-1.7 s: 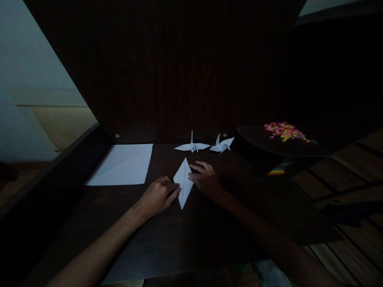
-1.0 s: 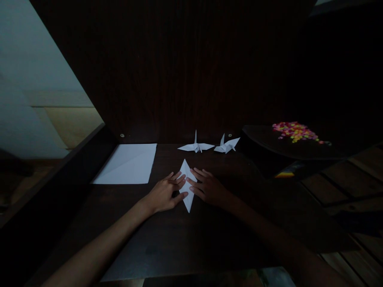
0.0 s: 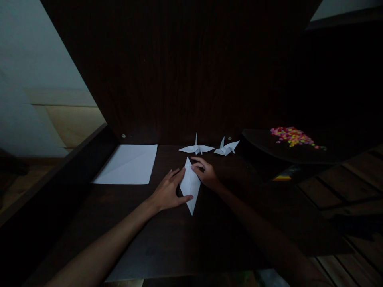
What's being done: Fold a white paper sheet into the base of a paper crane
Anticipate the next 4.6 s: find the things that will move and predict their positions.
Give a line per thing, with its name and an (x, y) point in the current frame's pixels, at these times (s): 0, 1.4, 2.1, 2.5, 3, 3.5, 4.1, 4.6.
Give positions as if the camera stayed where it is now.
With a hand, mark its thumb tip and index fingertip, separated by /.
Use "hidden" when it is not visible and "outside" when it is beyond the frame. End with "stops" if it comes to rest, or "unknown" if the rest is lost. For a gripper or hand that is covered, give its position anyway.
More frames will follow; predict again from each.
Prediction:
folded white paper crane base: (190, 185) (188, 209) (188, 210) stops
left hand: (190, 199)/(185, 169) (189, 184)/(188, 186) (191, 186)/(190, 187) (191, 187)/(190, 190) stops
right hand: (191, 167)/(189, 159) (188, 179)/(187, 179) (188, 179)/(187, 178) (187, 177)/(187, 178) (188, 177)/(187, 178) (189, 176)/(189, 179) (189, 176)/(188, 177) (188, 179)/(190, 179)

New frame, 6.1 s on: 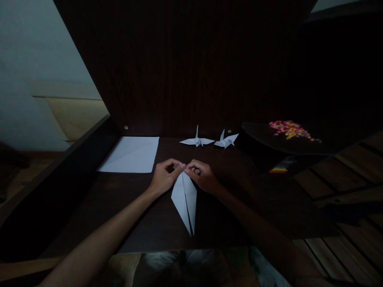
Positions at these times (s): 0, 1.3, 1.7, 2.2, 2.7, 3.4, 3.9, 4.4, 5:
folded white paper crane base: (184, 196) (185, 191) (184, 189) (181, 184) (182, 183) (183, 174) (184, 174) (187, 169) (182, 175)
left hand: (185, 166)/(184, 168) (185, 169)/(183, 170) (184, 167)/(182, 170) (181, 163)/(179, 166) (185, 169)/(183, 172) (179, 161)/(178, 164) (181, 165)/(176, 169) (181, 166)/(179, 166) (178, 173)/(179, 174)
right hand: (185, 170)/(187, 174) (186, 170)/(187, 175) (186, 171)/(186, 175) (186, 172)/(186, 175) (186, 171)/(187, 175) (190, 165)/(192, 170) (189, 166)/(192, 170) (190, 164)/(194, 165) (190, 174)/(187, 175)

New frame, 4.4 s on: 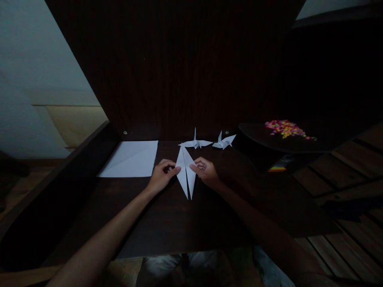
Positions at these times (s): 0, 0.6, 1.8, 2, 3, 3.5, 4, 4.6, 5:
folded white paper crane base: (186, 171) (182, 178) (182, 179) (182, 179) (182, 178) (183, 180) (183, 181) (181, 177) (180, 177)
left hand: (181, 169)/(178, 168) (177, 175)/(179, 177) (182, 195)/(185, 178) (183, 197)/(186, 178) (186, 211)/(186, 177) (177, 196)/(182, 170) (176, 182)/(179, 167) (172, 174)/(172, 162) (171, 174)/(175, 170)
right hand: (189, 167)/(193, 167) (189, 176)/(187, 177) (181, 205)/(186, 176) (181, 205)/(186, 176) (182, 204)/(186, 178) (189, 199)/(187, 179) (190, 184)/(186, 179) (187, 173)/(189, 176) (188, 173)/(185, 169)

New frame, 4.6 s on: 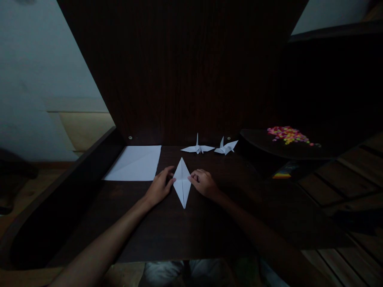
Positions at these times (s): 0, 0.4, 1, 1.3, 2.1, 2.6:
folded white paper crane base: (183, 182) (182, 182) (180, 185) (183, 185) (186, 190) (186, 189)
left hand: (174, 179)/(175, 167) (173, 179)/(177, 175) (179, 186)/(179, 175) (179, 186)/(178, 178) (179, 186)/(184, 177) (180, 183)/(185, 180)
right hand: (190, 178)/(191, 181) (190, 178)/(187, 174) (190, 186)/(187, 185) (188, 187)/(191, 192) (188, 184)/(184, 180) (187, 184)/(185, 181)

